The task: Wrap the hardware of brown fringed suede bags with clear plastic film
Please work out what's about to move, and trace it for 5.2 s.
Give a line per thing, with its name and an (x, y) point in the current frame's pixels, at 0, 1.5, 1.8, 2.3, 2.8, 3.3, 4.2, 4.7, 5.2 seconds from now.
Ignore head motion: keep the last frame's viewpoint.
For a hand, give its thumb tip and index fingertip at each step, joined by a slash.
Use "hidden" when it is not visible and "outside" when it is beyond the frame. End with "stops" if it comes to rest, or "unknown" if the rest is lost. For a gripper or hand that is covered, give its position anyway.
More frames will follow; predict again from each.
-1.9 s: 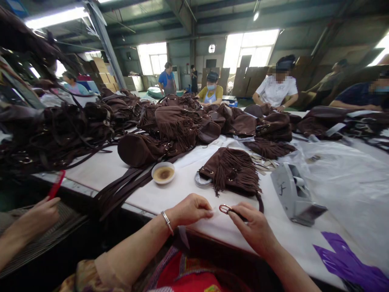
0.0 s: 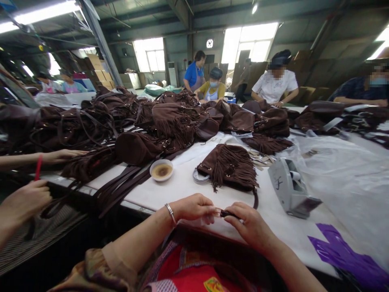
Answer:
clear plastic film sleeve: (208, 219) (202, 217) (203, 219) (201, 222) (204, 219) (212, 217) hidden hidden (223, 213)
left hand: (221, 210)/(218, 220) (216, 203)/(219, 212) (217, 205)/(221, 213) (216, 207)/(220, 213) (218, 206)/(219, 212) (218, 210)/(215, 218) unknown
right hand: (225, 216)/(224, 219) (231, 208)/(226, 211) (225, 210)/(224, 216) (227, 208)/(227, 218) (227, 211)/(227, 218) (230, 220)/(227, 214) unknown

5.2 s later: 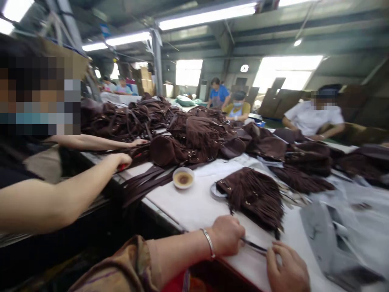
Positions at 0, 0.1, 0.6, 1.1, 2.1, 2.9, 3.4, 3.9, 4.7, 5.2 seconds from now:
brown bag strap with metal buckle: (254, 247) (257, 244) (260, 245) (272, 254) (271, 235) (255, 237) (254, 237) (260, 229) (256, 232) (258, 236)
clear plastic film sleeve: (246, 245) (248, 241) (252, 242) (269, 252) (270, 236) (255, 237) (254, 237) (260, 228) (252, 234) (265, 238)
left hand: (244, 247)/(240, 243) (245, 243)/(242, 240) (252, 246)/(254, 246) (265, 265)/(261, 246) (261, 250)/(257, 239) (267, 245)/(266, 246) (267, 246)/(267, 248) (269, 231)/(261, 231) (266, 232)/(263, 236) (268, 241)/(264, 243)
right hand: (273, 251)/(272, 250) (271, 251)/(269, 251) (258, 245)/(255, 243) (285, 255)/(280, 256) (284, 227)/(282, 231) (274, 231)/(276, 239) (276, 226)/(276, 236) (271, 229)/(271, 229) (273, 231)/(272, 236) (272, 240)/(264, 230)

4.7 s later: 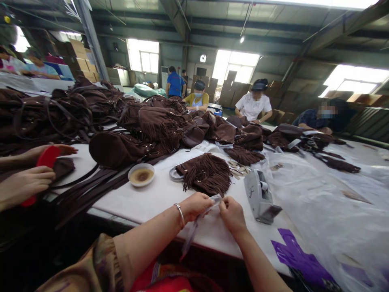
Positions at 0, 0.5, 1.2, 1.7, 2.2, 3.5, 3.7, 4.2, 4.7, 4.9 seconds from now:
brown bag strap with metal buckle: (208, 208) (209, 210) (193, 216) (194, 218) (200, 211) (202, 214) (203, 213) stops
clear plastic film sleeve: (205, 210) (214, 210) (193, 215) (195, 217) (200, 216) hidden hidden hidden hidden (205, 217)
left hand: (214, 204)/(212, 209) (216, 211)/(214, 214) (188, 213)/(189, 210) (192, 207)/(186, 207) (197, 214)/(194, 214) (206, 216)/(198, 216) (204, 215)/(200, 215) (203, 212)/(198, 213) (203, 214)/(201, 210) (204, 216)/(202, 214)
right hand: (220, 202)/(220, 206) (218, 210)/(213, 204) (201, 219)/(201, 224) (198, 223)/(199, 229) (204, 210)/(206, 216) (212, 222)/(201, 225) stops

